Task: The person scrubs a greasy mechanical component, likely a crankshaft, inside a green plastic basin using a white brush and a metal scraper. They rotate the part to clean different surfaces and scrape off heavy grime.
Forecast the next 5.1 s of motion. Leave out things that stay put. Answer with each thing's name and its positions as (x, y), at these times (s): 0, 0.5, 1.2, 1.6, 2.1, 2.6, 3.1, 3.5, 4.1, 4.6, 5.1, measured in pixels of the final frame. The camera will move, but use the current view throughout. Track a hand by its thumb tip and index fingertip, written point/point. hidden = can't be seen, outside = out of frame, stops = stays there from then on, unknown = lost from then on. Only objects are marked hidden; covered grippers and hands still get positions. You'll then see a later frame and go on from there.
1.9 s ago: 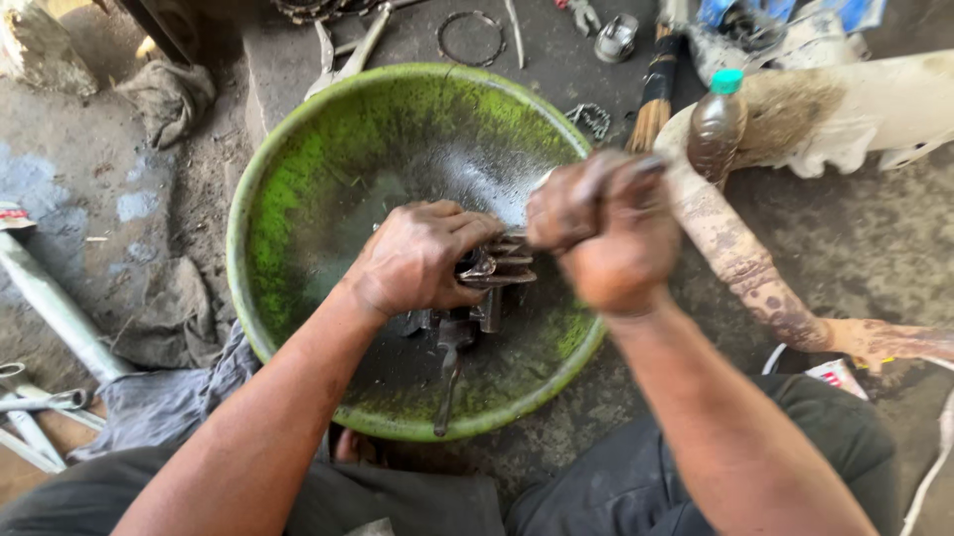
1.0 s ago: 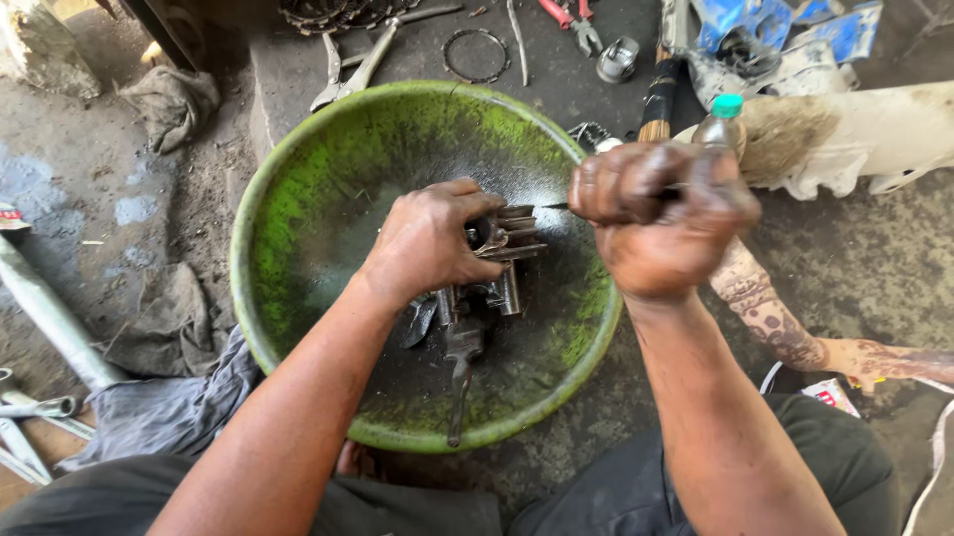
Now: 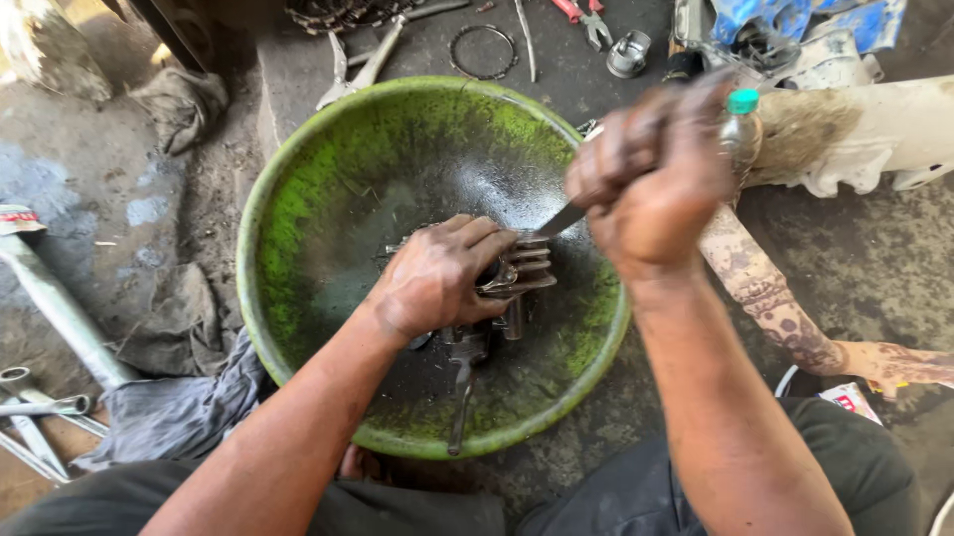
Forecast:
flat metal scraper: (569, 216) (565, 219) (559, 222) (625, 161) (580, 204) (585, 228) (547, 246) (562, 228) (598, 213) (576, 226) (554, 239)
right hand: (697, 105)/(630, 173) (604, 110)/(567, 179) (653, 109)/(597, 171) (717, 82)/(648, 84) (714, 68)/(629, 114) (727, 128)/(647, 156) (735, 128)/(646, 157) (718, 146)/(637, 170) (749, 116)/(675, 149) (652, 96)/(596, 151) (708, 126)/(635, 159)

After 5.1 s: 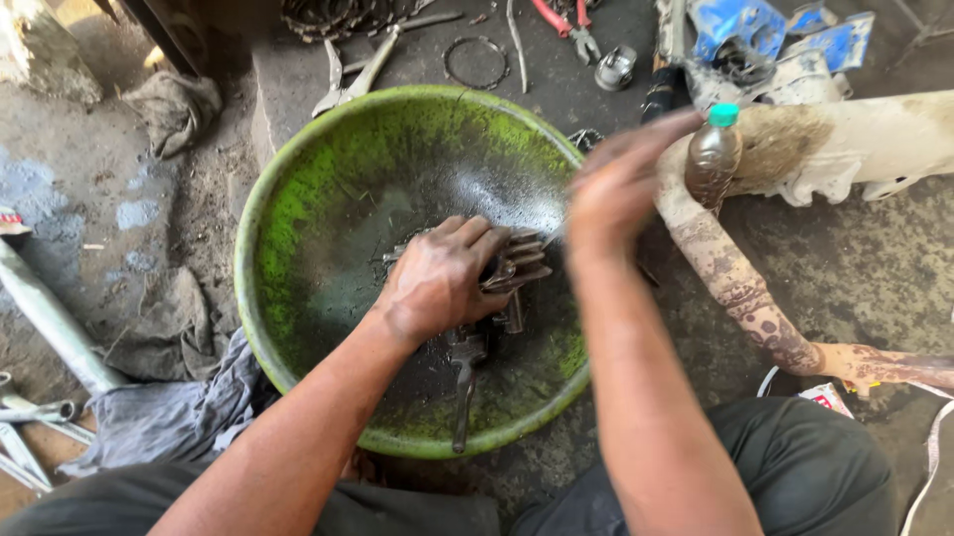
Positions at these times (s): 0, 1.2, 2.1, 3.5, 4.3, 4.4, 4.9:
greasy finned cylinder head: (502, 270) (495, 266) (491, 256) (476, 242) stops
flat metal scraper: (552, 238) (592, 205) (536, 230) (622, 172) (520, 244) (527, 225) (552, 191)
left hand: (501, 299)/(501, 232) (507, 288)/(501, 237) (502, 286)/(493, 239) (487, 268)/(481, 204) (490, 269)/(485, 205) (489, 270)/(486, 210) (495, 272)/(491, 211)
right hand: (700, 130)/(630, 161) (664, 170)/(594, 209) (626, 155)/(576, 192) (597, 179)/(641, 151) (535, 215)/(537, 205) (551, 201)/(547, 197) (561, 181)/(584, 146)

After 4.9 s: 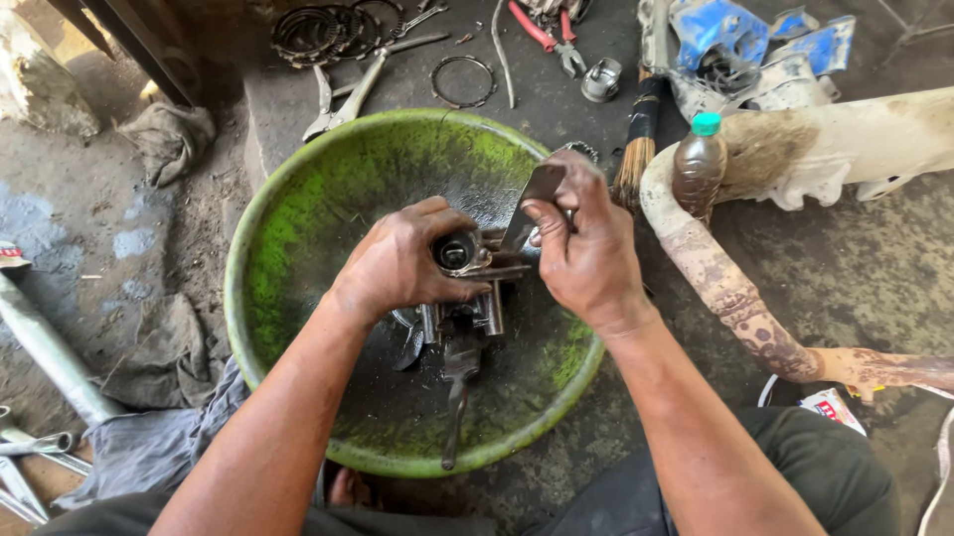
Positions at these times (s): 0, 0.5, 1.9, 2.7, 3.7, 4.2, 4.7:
flat metal scraper: (529, 208) (575, 229) (554, 277) (542, 262) (538, 273) (523, 272) (533, 278)
left hand: (480, 289)/(475, 228) (478, 287)/(469, 227) (477, 285)/(466, 229) (474, 280)/(463, 220) (474, 286)/(467, 229) (471, 304)/(469, 250) (435, 304)/(431, 239)
right hand: (538, 198)/(558, 163) (567, 225)/(596, 208) (584, 293)/(570, 271) (569, 280)/(564, 254) (561, 288)/(560, 274) (547, 287)/(534, 274) (556, 287)/(554, 282)

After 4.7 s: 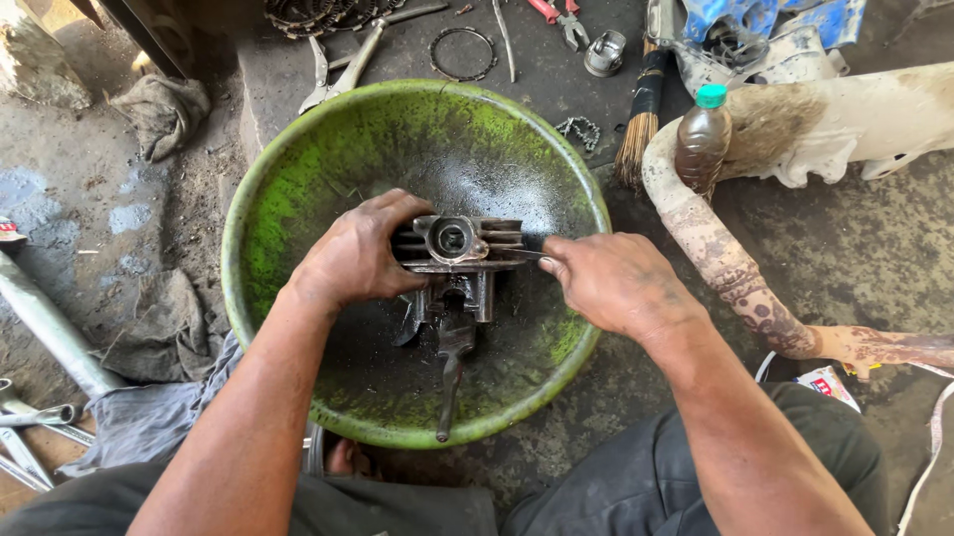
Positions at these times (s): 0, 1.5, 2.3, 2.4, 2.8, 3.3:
greasy finned cylinder head: (452, 250) (471, 251) (473, 230) (472, 231) (470, 242) (474, 247)
flat metal scraper: (534, 253) (558, 243) (498, 238) (486, 241) (507, 247) (500, 245)
left hand: (436, 279)/(432, 213) (444, 273)/(445, 211) (475, 263)/(434, 214) (473, 266)/(436, 214) (466, 261)/(433, 221) (465, 261)/(435, 211)
right hand: (557, 262)/(555, 258) (566, 245)/(580, 258) (532, 235)/(530, 237) (508, 244)/(515, 244) (528, 263)/(519, 236) (525, 263)/(508, 228)

